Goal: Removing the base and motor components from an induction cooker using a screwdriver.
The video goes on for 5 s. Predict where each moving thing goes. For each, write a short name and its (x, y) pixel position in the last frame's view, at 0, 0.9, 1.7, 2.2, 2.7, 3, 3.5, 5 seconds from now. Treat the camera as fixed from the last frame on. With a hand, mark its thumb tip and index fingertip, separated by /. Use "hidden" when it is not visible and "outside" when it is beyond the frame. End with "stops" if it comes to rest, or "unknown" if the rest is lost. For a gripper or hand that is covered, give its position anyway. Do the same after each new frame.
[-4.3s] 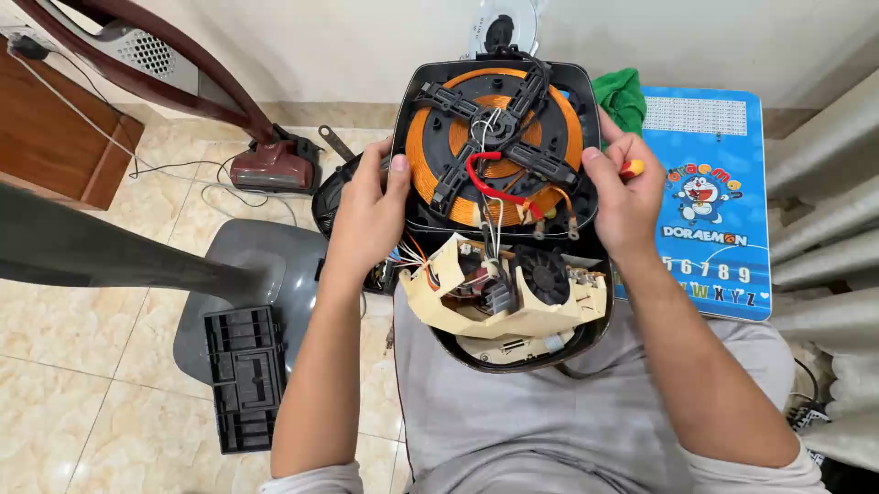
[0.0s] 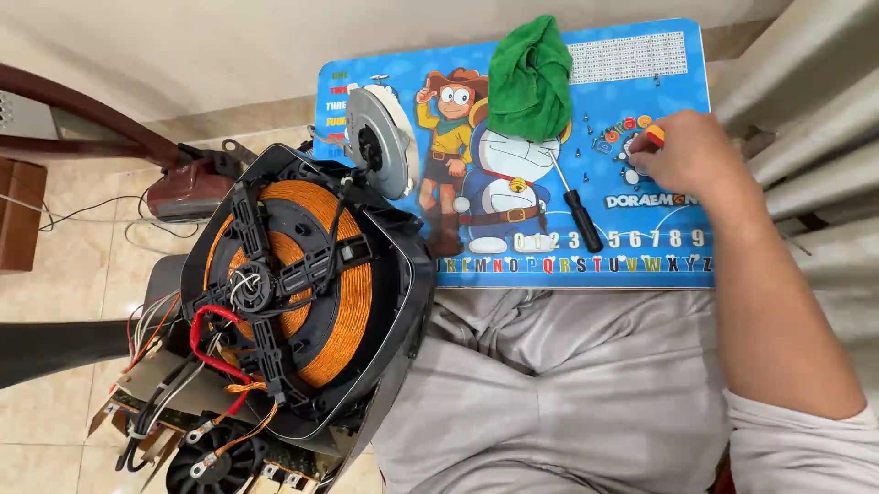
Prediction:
black induction cooker with copper coil: hidden (292, 256) (310, 217) (331, 214) (336, 212) (322, 232) (303, 212) (317, 243)
yellow and red screwdriver: (652, 137) (516, 301) (533, 286) (529, 289) (539, 292) (545, 298) (541, 299) (558, 370)
round grey and white cord reel: hidden (416, 123) (453, 180) (475, 212) (483, 253) (466, 256) (475, 265) (488, 338)
cream plastic fan and circuit housing: hidden (149, 342) (166, 224) (180, 212) (202, 174) (187, 195) (192, 219) (163, 234)
right hand: (643, 163)/(642, 155) (475, 287)/(470, 262) (491, 266)/(491, 248) (485, 275)/(492, 240) (480, 299)/(505, 216) (474, 318)/(504, 227) (471, 309)/(501, 224) (531, 340)/(538, 349)

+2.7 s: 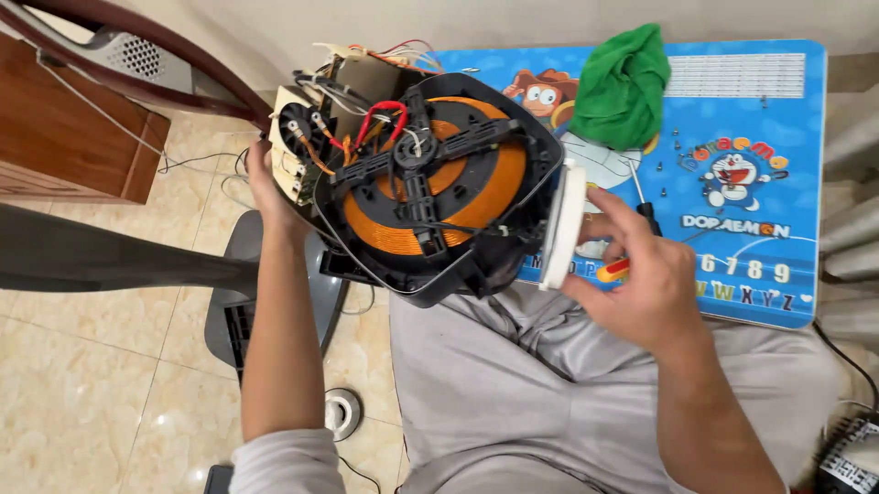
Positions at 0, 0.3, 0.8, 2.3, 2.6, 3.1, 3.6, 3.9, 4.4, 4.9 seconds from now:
black induction cooker with copper coil: (419, 181) (421, 179) (416, 153) (417, 186) (419, 186) (427, 188) (436, 199) (430, 197) stops
yellow and red screwdriver: (613, 270) (620, 274) (619, 268) (621, 347) (627, 381) (590, 403) (625, 394) (638, 385) (639, 361) (650, 357)
round grey and white cord reel: (562, 225) (542, 223) (552, 214) (559, 300) (560, 319) (544, 329) (548, 331) (555, 326) (559, 317) (564, 313)
cream plastic fan and circuit housing: (313, 130) (318, 132) (328, 144) (301, 156) (304, 157) (311, 156) (314, 163) (312, 162) stops
left hand: (247, 138)/(272, 133) (258, 270)/(252, 263) (526, 256)/(594, 170) (480, 291)/(466, 297) (480, 291)/(465, 300) (478, 295)/(465, 301) (498, 373)/(465, 347) (477, 360)/(457, 345) (455, 344)/(438, 300) (439, 338)/(398, 287)
right hand: (550, 271)/(592, 191) (543, 284)/(591, 199) (544, 270)/(593, 189) (596, 316)/(604, 322) (600, 347)/(605, 350) (576, 358)/(577, 362) (576, 363)/(588, 358) (582, 362)/(588, 351) (593, 358)/(586, 339) (597, 356)/(589, 330)

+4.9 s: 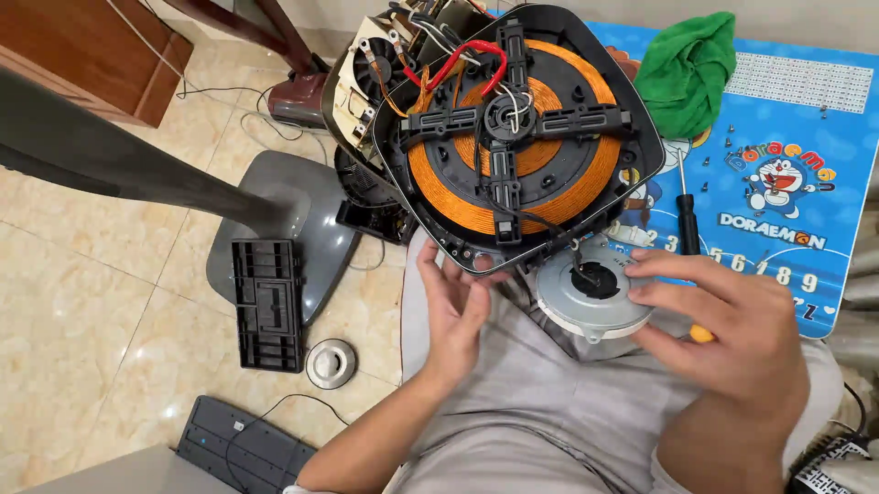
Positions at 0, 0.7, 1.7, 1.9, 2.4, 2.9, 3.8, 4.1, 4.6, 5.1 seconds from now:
black induction cooker with copper coil: (505, 134) (507, 130) (501, 132) (502, 131) (505, 135) (505, 135) (505, 135) (513, 133) (550, 124) (595, 119)
yellow and red screwdriver: (702, 333) (725, 330) (740, 324) (747, 323) (726, 314) (727, 327) (609, 314) (580, 311) (678, 235) (751, 198)
round grey and white cord reel: (593, 290) (609, 279) (617, 272) (621, 263) (617, 269) (615, 276) (630, 274) (630, 274) (725, 107) (754, 30)
cream plastic fan and circuit housing: (380, 75) (383, 71) (377, 66) (378, 66) (377, 67) (377, 67) (377, 67) (385, 61) (405, 151) (461, 191)
left hand: (482, 286)/(441, 231) (527, 306)/(504, 260) (486, 278)/(489, 231) (453, 258)/(487, 228) (513, 292)/(535, 282) (570, 286)/(609, 265) (357, 197)/(312, 171) (370, 177)/(328, 143) (432, 280)/(381, 248) (456, 335)/(430, 304)
right hand: (640, 327)/(642, 299) (650, 309)/(662, 282) (664, 294)/(678, 269) (655, 283)/(693, 255) (642, 289)/(667, 252) (644, 297)/(659, 266) (727, 395)/(768, 412) (534, 289)/(602, 243) (627, 212)/(705, 141) (728, 154)/(756, 103)

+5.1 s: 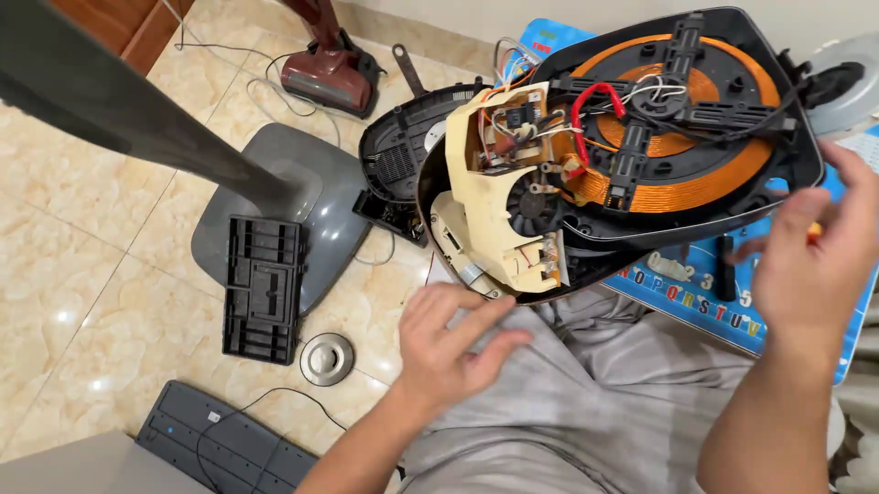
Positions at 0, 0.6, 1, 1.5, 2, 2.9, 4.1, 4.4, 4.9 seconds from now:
black induction cooker with copper coil: (646, 144) (659, 138) (646, 130) (668, 112) (645, 108) (607, 123) (590, 146) (583, 141) (581, 138)
yellow and red screwdriver: (813, 233) (781, 262) (782, 245) (807, 245) (787, 214) (747, 208) (734, 214) (742, 204) outside
round grey and white cord reel: (841, 85) (842, 68) (848, 60) outside outside (848, 21) (806, 26) (816, 37) outside
cream plastic fan and circuit housing: (508, 192) (521, 203) (508, 175) (506, 186) (480, 197) (492, 206) (487, 224) stops
left hand: (528, 329)/(507, 294) (504, 300)/(540, 187) (493, 271)/(516, 203) (503, 278)/(483, 189) (494, 281)/(445, 177) (528, 297)/(471, 217) (495, 59)/(483, 102) (495, 76)/(498, 78) (501, 73)/(501, 65)
right hand: (799, 191)/(830, 150) (668, 253)/(764, 189) (712, 227)/(760, 198) (739, 216)/(796, 195) (709, 180)/(772, 160) (708, 186)/(747, 166) (706, 205)/(747, 187) (726, 210)/(749, 189) (765, 187)/(760, 177)

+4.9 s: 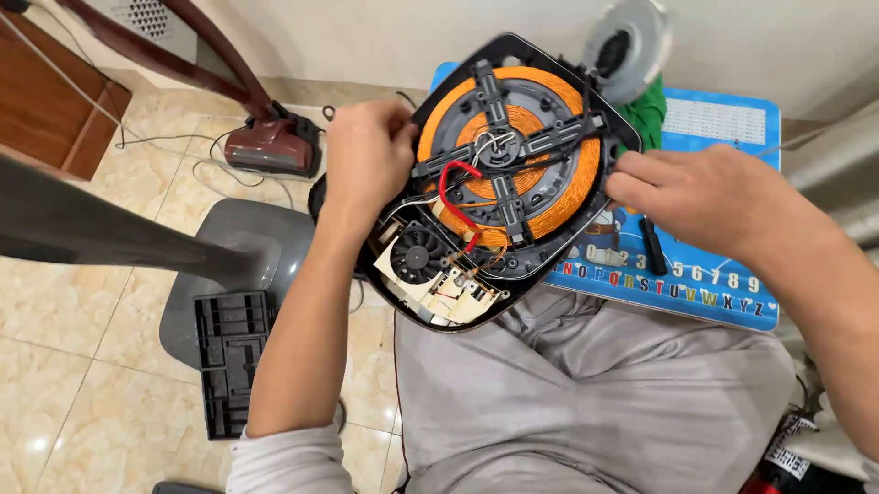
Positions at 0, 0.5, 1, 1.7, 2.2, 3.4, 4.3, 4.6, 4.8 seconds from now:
yellow and red screwdriver: (776, 145) (630, 198) (638, 189) (641, 186) (641, 185) (658, 422) (650, 299) (634, 390) (554, 357)
round grey and white cord reel: (622, 49) (618, 60) (606, 73) (607, 70) (603, 74) hidden hidden hidden hidden
cream plastic fan and circuit housing: (429, 268) (433, 270) (439, 270) (441, 263) (442, 269) (525, 264) (520, 246) (525, 238) (526, 239)
left hand: (404, 137)/(402, 131) (393, 142)/(395, 134) (396, 148)/(397, 142) (401, 143)/(395, 146) (396, 151)/(396, 148) (517, 292)/(509, 257) (521, 284)/(485, 251) (520, 268)/(468, 225) (521, 261)/(467, 215)
right hand: (644, 193)/(636, 186) (641, 188)/(624, 182) (610, 194)/(603, 181) (600, 205)/(601, 178) (595, 209)/(601, 180) (611, 397)/(613, 375) (572, 302)/(635, 309) (584, 363)/(589, 342) (524, 358)/(531, 311)

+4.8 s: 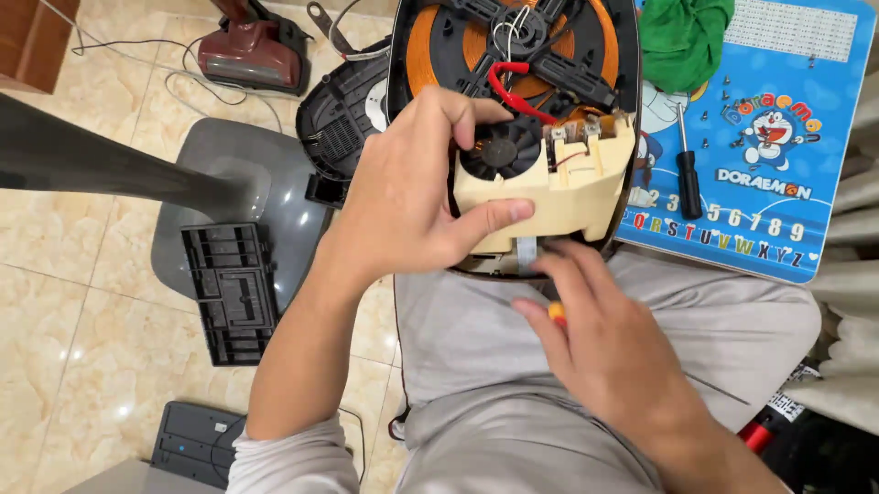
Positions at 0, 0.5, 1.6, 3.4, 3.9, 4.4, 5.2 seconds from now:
yellow and red screwdriver: (558, 314) (550, 287) (596, 269) stops
cream plastic fan and circuit housing: (538, 178) (533, 179) (537, 174) (545, 200) stops
left hand: (529, 206)/(464, 143) (520, 183)/(455, 116) (528, 163)/(490, 104) (537, 174)/(497, 127) (540, 178)/(498, 126) (541, 175)/(501, 126) (542, 184)/(500, 122)
right hand: (523, 312)/(537, 261) (521, 296)/(523, 258) (544, 248)/(562, 244) (560, 244)/(557, 235) (566, 237)/(565, 232) stops

